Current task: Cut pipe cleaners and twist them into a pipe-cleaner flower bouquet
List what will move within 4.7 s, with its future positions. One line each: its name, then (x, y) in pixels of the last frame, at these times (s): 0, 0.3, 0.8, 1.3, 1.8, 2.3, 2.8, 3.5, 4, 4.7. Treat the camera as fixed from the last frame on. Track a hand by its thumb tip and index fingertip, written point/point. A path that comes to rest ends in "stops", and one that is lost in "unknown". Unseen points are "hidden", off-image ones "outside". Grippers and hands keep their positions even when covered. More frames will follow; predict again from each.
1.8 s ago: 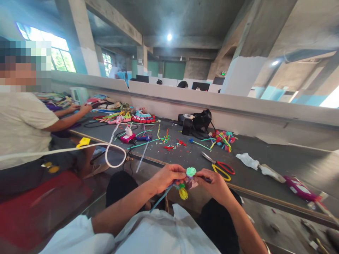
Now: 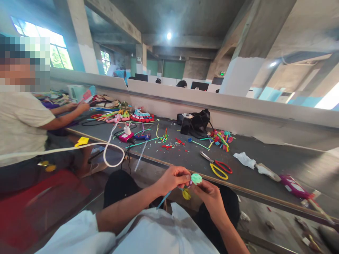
pipe-cleaner flower bouquet: (189, 185) (190, 184) (190, 178) (190, 173) (190, 177) (192, 176) (197, 172) (192, 172) (196, 171) (187, 167)
left hand: (194, 177)/(191, 182) (194, 177)/(191, 182) (198, 181)/(194, 168) (197, 163)/(193, 159) (199, 164)/(194, 162) (196, 157)/(195, 153) (189, 159)/(187, 156) (183, 166)/(180, 162) (187, 179)/(188, 178) (187, 175)/(186, 175)
right hand: (192, 185)/(192, 189) (195, 180)/(195, 184) (196, 173)/(197, 177) (203, 165)/(202, 169) (203, 167)/(204, 171) (201, 158)/(202, 160) (197, 164)/(196, 164) (189, 177)/(188, 175) (194, 171)/(192, 173) (186, 177)/(184, 175)

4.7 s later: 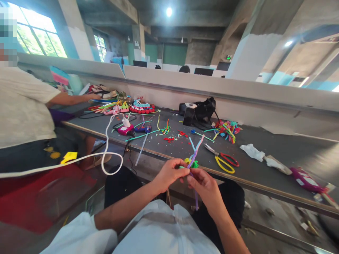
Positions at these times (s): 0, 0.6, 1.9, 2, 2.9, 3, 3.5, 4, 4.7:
pipe-cleaner flower bouquet: (191, 164) (197, 167) (192, 189) (193, 190) (189, 179) (189, 180) (190, 180) (196, 194) (189, 183)
left hand: (191, 172)/(189, 172) (185, 173)/(189, 173) (187, 177)/(192, 178) (187, 179)/(191, 182) (190, 181)/(189, 178) (189, 181)/(189, 178) (184, 182)/(189, 181) (187, 181)/(190, 181) (182, 180)/(185, 182)
right hand: (189, 175)/(188, 172) (191, 178)/(188, 178) (189, 171)/(189, 177) (188, 173)/(188, 180) (190, 182)/(188, 184) (190, 182)/(188, 184) (194, 180)/(190, 180) (192, 177)/(192, 182) (190, 179)/(189, 182)

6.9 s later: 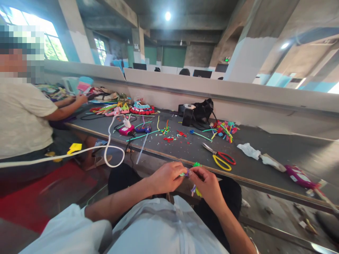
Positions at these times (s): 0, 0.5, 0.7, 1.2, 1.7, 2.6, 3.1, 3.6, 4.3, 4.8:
pipe-cleaner flower bouquet: (191, 175) (190, 187) (188, 186) (187, 183) (185, 184) (183, 179) (184, 164) (189, 171) (184, 177) (183, 180)
left hand: (182, 177)/(188, 177) (183, 183)/(184, 187) (181, 187)/(182, 194) (180, 176)/(181, 176) (180, 174)/(179, 175) (177, 170)/(178, 172) (178, 165)/(177, 167) (181, 175)/(179, 178) (179, 177)/(180, 179) (179, 185)/(181, 185)
right hand: (189, 173)/(188, 176) (186, 181)/(186, 185) (189, 183)/(188, 186) (206, 174)/(201, 160) (193, 184)/(184, 175) (192, 169)/(188, 161) (181, 171)/(181, 166) (182, 173)/(181, 178) (183, 179)/(180, 181) (183, 184)/(180, 185)

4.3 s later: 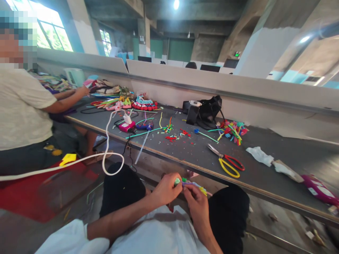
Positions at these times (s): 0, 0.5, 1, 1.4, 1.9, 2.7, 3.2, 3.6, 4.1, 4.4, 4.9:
pipe-cleaner flower bouquet: (187, 184) (185, 188) (185, 201) (184, 203) (182, 208) (182, 173) (185, 180) (185, 184) (189, 200) (186, 202) (183, 198)
left hand: (181, 183)/(182, 186) (180, 192)/(183, 193) (180, 194)/(183, 197) (179, 193)/(185, 195) (182, 201)/(185, 206) (179, 174)/(180, 175) (182, 180)/(183, 181) (179, 187)/(184, 189) (181, 193)/(179, 194) (180, 198)/(182, 201) (173, 197)/(175, 199)
right hand: (185, 187)/(181, 188) (185, 193)/(182, 193) (184, 190)/(183, 196) (184, 190)/(188, 199) (181, 200)/(184, 201) (181, 184)/(180, 178) (188, 184)/(185, 189) (187, 183)/(185, 188) (182, 188)/(184, 197) (181, 193)/(181, 203) (187, 193)/(187, 199)

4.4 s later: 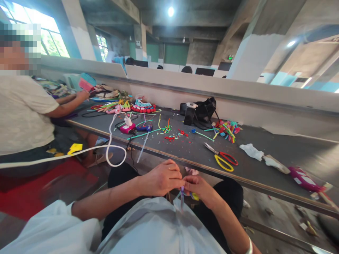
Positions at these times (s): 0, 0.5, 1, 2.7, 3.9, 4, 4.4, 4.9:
pipe-cleaner flower bouquet: (185, 189) (183, 186) (178, 182) (184, 157) (177, 163) (177, 163) (176, 161) (180, 169)
left hand: (180, 185)/(182, 188) (175, 185)/(176, 187) (172, 182)/(176, 181) (178, 159)/(177, 160) (175, 163)/(174, 169) (175, 164)/(174, 169) (172, 165)/(174, 166) (173, 171)/(174, 175)
right hand: (181, 182)/(181, 191) (186, 183)/(186, 188) (182, 184)/(179, 187) (187, 166)/(183, 165) (178, 167)/(175, 167) (177, 167)/(174, 167) (176, 169)/(173, 170) (179, 168)/(176, 170)

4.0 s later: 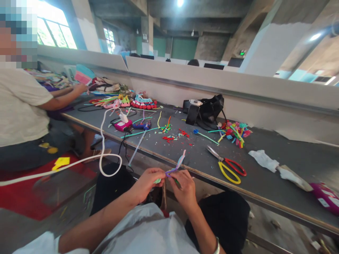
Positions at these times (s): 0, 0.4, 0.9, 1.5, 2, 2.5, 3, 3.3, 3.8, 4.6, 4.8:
pipe-cleaner flower bouquet: (171, 172) (170, 170) (174, 180) (171, 190) (171, 188) (169, 184) (169, 180) (169, 182) (169, 176) (171, 185) (171, 188)
left hand: (167, 174)/(165, 181) (164, 174)/(167, 175) (166, 181)/(167, 187) (170, 183)/(172, 187) (169, 181)/(170, 184) (166, 175)/(165, 179) (164, 177)/(167, 180) (164, 181)/(164, 184) (163, 176)/(165, 178) (168, 182)/(169, 184) (167, 181)/(170, 182)
right hand: (171, 178)/(167, 177) (169, 179)/(166, 181) (173, 179)/(170, 180) (172, 178)/(171, 184) (176, 175)/(174, 172) (169, 181)/(168, 179) (172, 182)/(171, 184) (172, 181)/(171, 184) (170, 181)/(168, 183) (174, 177)/(172, 181) (174, 178)/(172, 181)

